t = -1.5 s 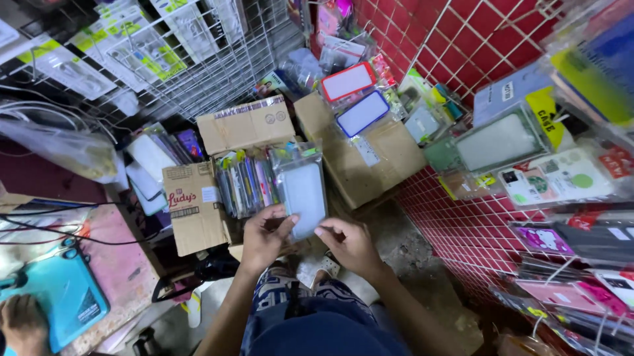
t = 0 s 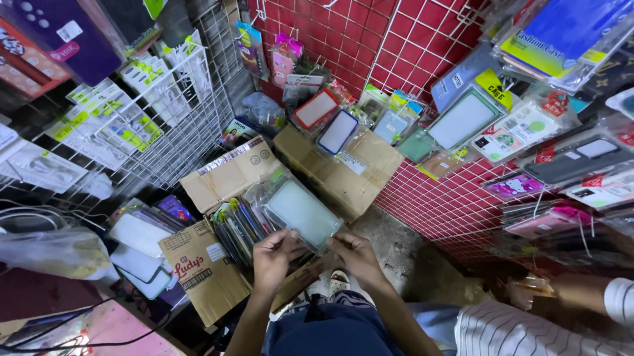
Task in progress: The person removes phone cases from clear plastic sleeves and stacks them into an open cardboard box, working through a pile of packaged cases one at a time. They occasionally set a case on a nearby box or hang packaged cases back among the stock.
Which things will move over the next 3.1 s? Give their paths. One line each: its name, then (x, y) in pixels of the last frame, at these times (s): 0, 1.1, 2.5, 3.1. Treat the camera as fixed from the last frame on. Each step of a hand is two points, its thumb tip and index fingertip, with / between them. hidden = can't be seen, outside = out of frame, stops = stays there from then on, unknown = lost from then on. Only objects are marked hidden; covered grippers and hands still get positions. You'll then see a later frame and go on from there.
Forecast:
gray-green phone case: (302, 212) (309, 211) (358, 222) (408, 169)
clear plastic sleeve: (295, 208) (302, 208) (286, 213) (304, 179)
left hand: (296, 233)/(300, 231) (304, 233)/(310, 231) (293, 235)/(300, 233) (291, 193)/(299, 194)
right hand: (329, 242)/(326, 241) (343, 225)/(338, 221) (372, 245)/(374, 227) (431, 184)/(403, 180)

